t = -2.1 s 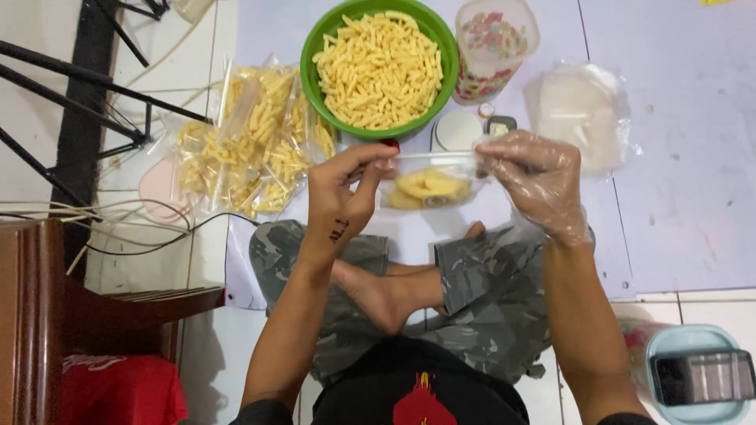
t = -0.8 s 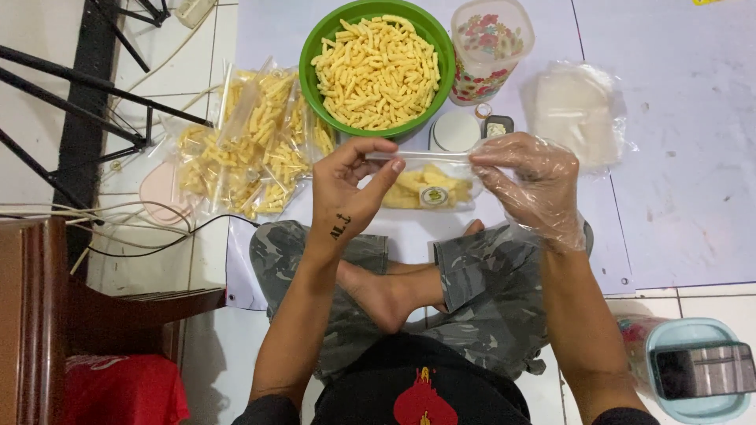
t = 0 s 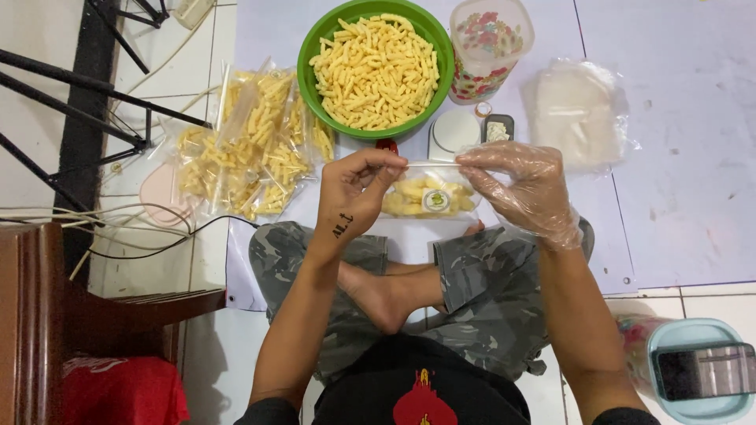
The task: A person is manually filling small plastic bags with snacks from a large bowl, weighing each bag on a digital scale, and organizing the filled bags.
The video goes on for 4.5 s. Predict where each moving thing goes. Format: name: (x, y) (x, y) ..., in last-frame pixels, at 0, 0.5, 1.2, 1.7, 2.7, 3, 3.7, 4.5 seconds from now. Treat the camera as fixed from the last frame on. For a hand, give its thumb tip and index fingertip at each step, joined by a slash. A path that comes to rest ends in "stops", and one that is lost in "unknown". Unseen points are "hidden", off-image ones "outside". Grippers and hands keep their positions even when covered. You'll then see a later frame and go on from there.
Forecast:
small clear bag of snacks with round sticker: (428, 194) (426, 198) (419, 200) (424, 206) (435, 225) (434, 224) (437, 225) (460, 172)
left hand: (396, 163)/(407, 159) (411, 177)/(410, 139) (409, 177)/(403, 178) (391, 180)/(398, 184) (404, 201)/(402, 205) (398, 203)/(398, 207) (396, 218)/(397, 193) (370, 154)/(372, 155)
right hand: (468, 168)/(462, 164) (467, 178)/(461, 173) (434, 181)/(431, 182) (470, 196)/(469, 199) (454, 217)/(438, 207) (465, 219)/(453, 208) (479, 221)/(471, 215) (488, 167)/(480, 169)

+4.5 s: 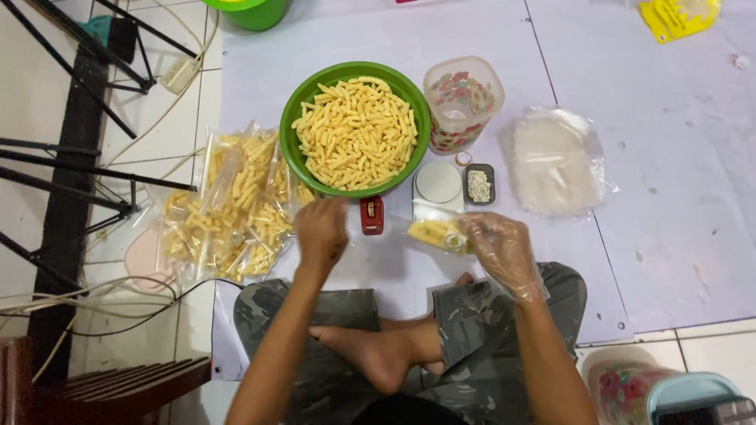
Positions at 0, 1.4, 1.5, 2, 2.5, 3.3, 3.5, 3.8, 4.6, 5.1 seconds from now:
small clear bag of snacks with round sticker: (438, 231) (465, 223) (463, 223) (449, 226) (442, 236) (434, 239) (434, 239) (434, 237) stops
small red tape dispenser: (372, 215) (378, 203) (376, 203) (373, 197) (371, 197) (366, 191) (368, 191) (369, 190) (371, 193) (372, 198)
left hand: (347, 204)/(349, 203) (374, 192)/(359, 199) (376, 195)/(365, 201) (378, 205)/(373, 211) (377, 206)/(376, 208) (372, 205)/(376, 210) (371, 205)/(377, 209) (373, 208)/(379, 211) (374, 212)/(381, 219) (374, 215)/(379, 227)
right hand: (467, 227)/(459, 229) (495, 220)/(489, 220) (492, 221)/(486, 221) (476, 222)/(471, 222) (468, 231)/(465, 233) (457, 231)/(454, 234) (458, 231)/(454, 234) (458, 230)/(454, 232) (457, 234)/(453, 236) (455, 228)/(450, 231)

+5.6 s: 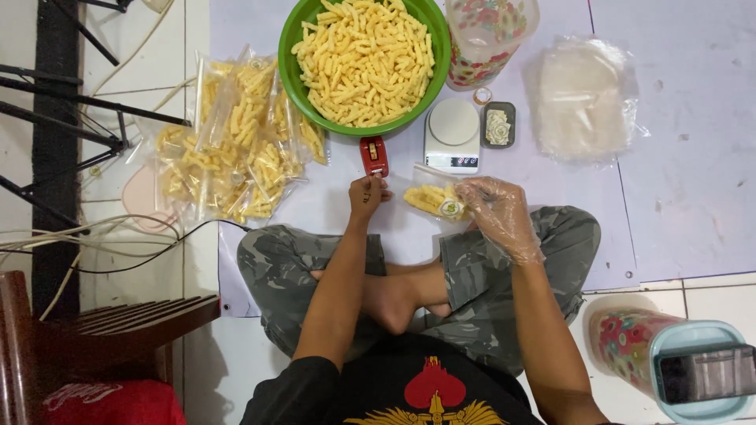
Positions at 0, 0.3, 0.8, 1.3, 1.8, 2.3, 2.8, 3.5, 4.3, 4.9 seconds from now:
small clear bag of snacks with round sticker: (435, 195) (434, 198) (438, 207) (454, 223) (451, 222) (442, 235) (409, 243) (261, 110) (263, 124) (263, 124)
left hand: (376, 175)/(384, 186) (379, 179)/(386, 187) (396, 195)/(405, 200) (448, 207)/(455, 182) (448, 206)/(435, 181) (440, 222)/(442, 211) (399, 232)/(395, 233) (272, 126)/(256, 129) (483, 254)/(483, 253) (494, 257)/(489, 267)
right hand: (463, 187)/(458, 188) (458, 189)/(453, 191) (469, 196)/(464, 196) (467, 212)/(457, 208) (469, 215)/(457, 210) (457, 221)/(451, 221) (437, 247)/(430, 210) (550, 198)/(495, 164) (528, 165)/(494, 149) (477, 167)/(480, 152)

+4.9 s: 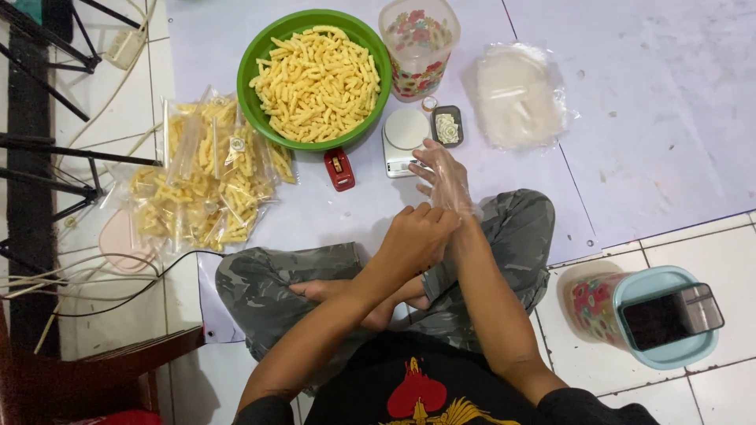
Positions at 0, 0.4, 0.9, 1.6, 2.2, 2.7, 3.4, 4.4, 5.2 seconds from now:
left hand: (444, 219)/(441, 229) (443, 228)/(438, 234) (424, 207)/(418, 207) (442, 242)/(440, 235) (452, 186)/(434, 182) (456, 191)/(431, 170) (407, 202)/(396, 186) (387, 208)/(386, 200) (395, 182)/(395, 179)
right hand: (422, 148)/(426, 139) (464, 146)/(436, 131) (506, 137)/(453, 92) (526, 127)/(462, 83) (437, 92)/(439, 75) (451, 87)/(444, 120) (484, 107)/(493, 109) (498, 95)/(528, 79) (533, 70)/(532, 69)

